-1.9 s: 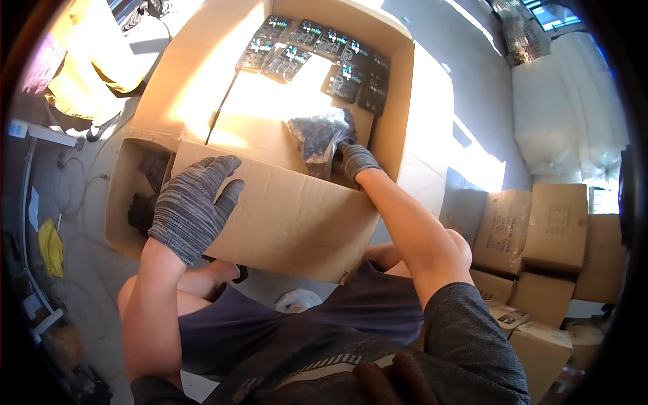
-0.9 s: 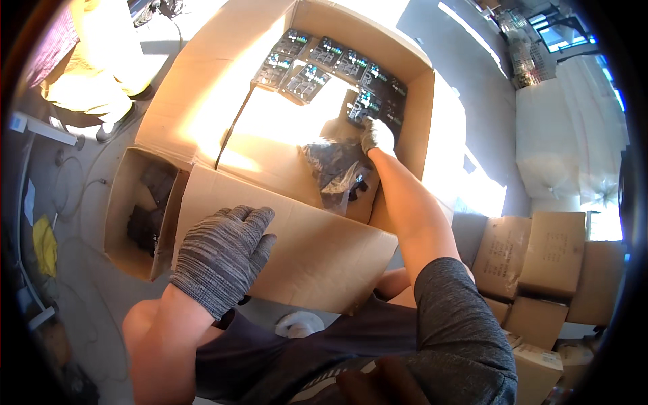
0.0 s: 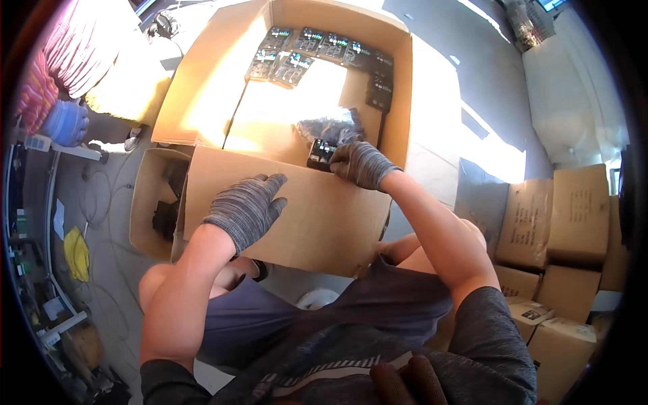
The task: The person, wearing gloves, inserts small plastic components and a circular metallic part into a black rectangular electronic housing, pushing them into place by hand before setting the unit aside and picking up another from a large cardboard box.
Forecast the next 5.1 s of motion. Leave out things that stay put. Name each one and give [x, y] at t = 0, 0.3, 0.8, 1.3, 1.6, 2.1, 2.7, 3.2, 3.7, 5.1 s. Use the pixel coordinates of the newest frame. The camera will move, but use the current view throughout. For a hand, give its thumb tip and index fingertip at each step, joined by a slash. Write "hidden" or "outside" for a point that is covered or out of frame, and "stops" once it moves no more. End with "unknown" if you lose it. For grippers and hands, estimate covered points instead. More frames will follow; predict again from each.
black electronic housing with circuit board: [323, 155] hidden hidden hidden [338, 152] [338, 152] [338, 152] [338, 152] [338, 152] [296, 142]
small black plastic cable gland: hidden [314, 154] [298, 168] [302, 168] [293, 176] [291, 180] [295, 182] [292, 180] [289, 187] [265, 149]
left hand: [281, 195]/[277, 173] [293, 182]/[289, 153] [299, 179]/[300, 154] [294, 174]/[296, 153] [297, 184]/[298, 163] [297, 188]/[295, 168] [294, 185]/[294, 167] [292, 190]/[291, 171] [293, 192]/[294, 173] [267, 149]/[284, 143]
right hand: [337, 164]/[337, 158] [325, 152]/[310, 146] [316, 165]/[303, 168] [310, 177]/[301, 169] [311, 164]/[297, 171] [312, 168]/[294, 166] [321, 185]/[285, 156] [320, 181]/[280, 163] [320, 158]/[278, 168] [311, 145]/[325, 100]

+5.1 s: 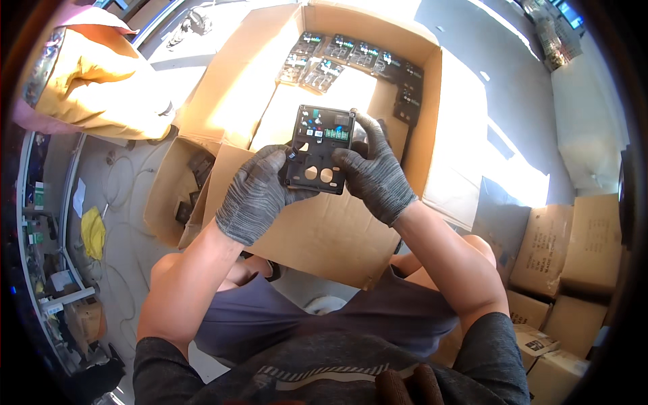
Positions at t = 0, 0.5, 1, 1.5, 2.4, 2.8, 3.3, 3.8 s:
black electronic housing with circuit board: [321, 149] [311, 170] [348, 107] [322, 126] [323, 141] [317, 145] [306, 144] [315, 145]
small black plastic cable gland: [290, 154] [280, 141] [267, 140] [288, 154] [295, 157] hidden hidden hidden
left hand: [291, 153]/[309, 149] [278, 144]/[277, 140] [258, 138]/[266, 134] [276, 147]/[293, 145] [292, 153]/[298, 150] [301, 164]/[300, 142] [291, 161]/[286, 139] [296, 167]/[295, 143]
right hand: [335, 154]/[352, 110] [330, 163]/[336, 128] [378, 120]/[352, 122] [334, 155]/[329, 123] [326, 171]/[307, 157] [322, 179]/[314, 166] [345, 172]/[338, 158] [331, 170]/[326, 154]

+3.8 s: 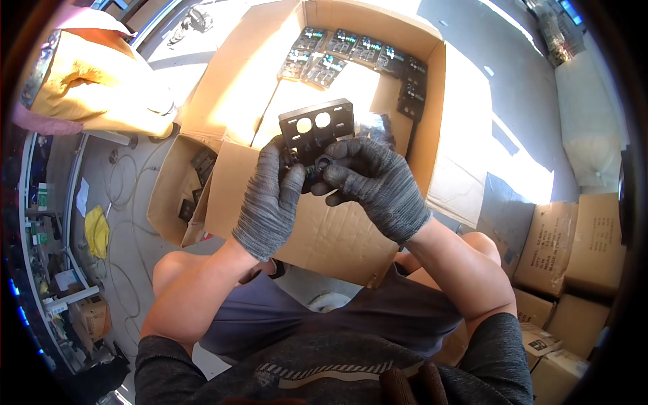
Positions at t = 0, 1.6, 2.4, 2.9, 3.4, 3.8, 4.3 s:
black electronic housing with circuit board: [317, 141] [326, 136] [318, 161] [323, 165] stops
left hand: [298, 164]/[297, 139] [306, 167]/[305, 134] [295, 176]/[297, 168] [303, 170]/[305, 164] [307, 165]/[308, 164] [302, 167]/[303, 160] [301, 167]/[299, 161]
right hand: [333, 167]/[328, 150] [302, 171]/[304, 157] [309, 179]/[308, 179] [317, 168]/[320, 169] [319, 163]/[320, 161] stops

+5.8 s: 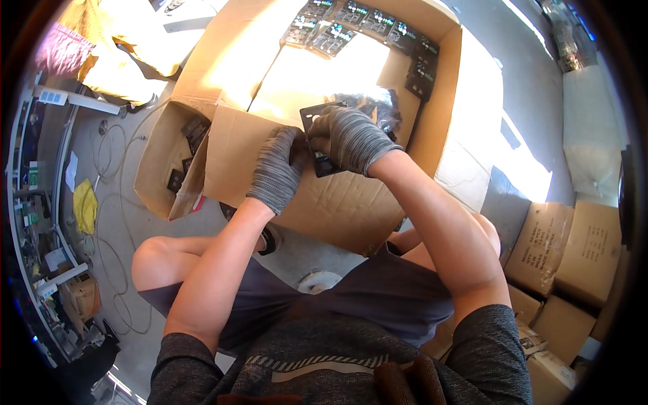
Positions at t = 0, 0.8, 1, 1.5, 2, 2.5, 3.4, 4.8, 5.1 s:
black electronic housing with circuit board: [326, 139] [326, 139] [324, 139] [324, 140] [325, 140] [324, 140] [324, 137] [356, 163] [357, 171]
small black plastic cable gland: hidden hidden hidden hidden hidden [301, 144] [299, 142] [309, 161] [313, 168]
left hand: [302, 147]/[300, 135] [301, 155]/[300, 143] [301, 141]/[300, 131] [301, 141]/[301, 136] [301, 143]/[298, 132] [299, 140]/[299, 135] [301, 145]/[301, 138] [315, 166]/[315, 163] [315, 169]/[315, 166]
right hand: [319, 139]/[317, 136] [319, 141]/[316, 136] [316, 141]/[314, 137] [315, 145]/[313, 142] [317, 143]/[315, 139] [316, 144]/[315, 141] [333, 131]/[342, 107] [359, 156]/[344, 138] [361, 164]/[348, 145]

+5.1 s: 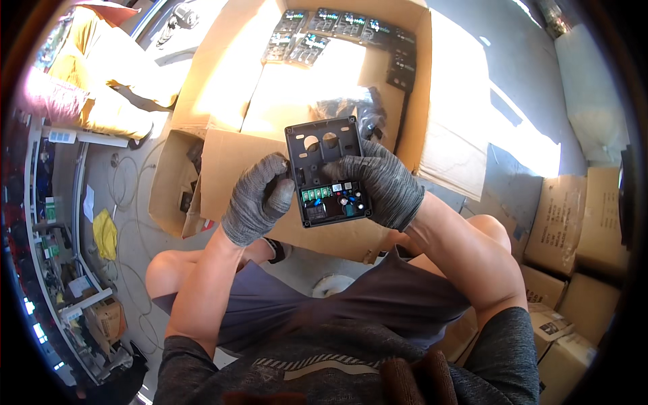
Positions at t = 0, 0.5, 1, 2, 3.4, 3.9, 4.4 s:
black electronic housing with circuit board: [328, 171] [344, 165] [343, 166] [339, 172] [173, 188] hidden hidden
black electronic housing with circuit board: [308, 49] [308, 49] [308, 49] [308, 49] [308, 49] [308, 49] [287, 79]
small black plastic cable gland: [289, 174] [300, 167] [297, 170] [294, 176] hidden hidden hidden
left hand: [290, 175]/[290, 172] [300, 177]/[298, 159] [294, 184]/[293, 167] [286, 169]/[296, 173] [168, 184]/[175, 184] [196, 146]/[196, 128] [231, 145]/[223, 132]
right hand: [328, 164]/[317, 148] [341, 161]/[329, 137] [344, 163]/[327, 138] [340, 169]/[324, 147] [322, 179]/[313, 153] [336, 100]/[334, 92] [295, 91]/[299, 89]

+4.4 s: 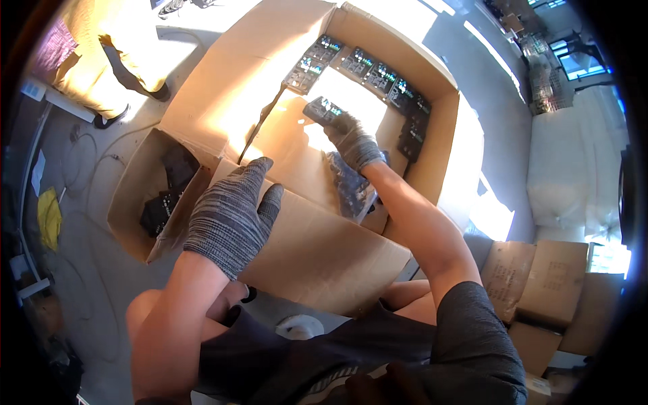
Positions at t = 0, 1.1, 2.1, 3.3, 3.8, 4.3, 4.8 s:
black electronic housing with circuit board: [327, 113] [305, 206] [342, 209] [366, 248] stops
small black plastic cable gland: hidden hidden [375, 195] [365, 195] [369, 203] [374, 213] [380, 223]
left hand: [272, 186]/[261, 163] [283, 180]/[285, 162] [312, 173]/[326, 174] [360, 203]/[369, 184] [373, 210]/[379, 182] [356, 202]/[359, 176] [383, 227]/[389, 210]
right hand: [324, 126]/[328, 125] [360, 186]/[367, 174] [368, 203]/[373, 186] [383, 203]/[367, 188] [370, 202]/[358, 191] [399, 211]/[358, 213] [403, 229]/[369, 222]

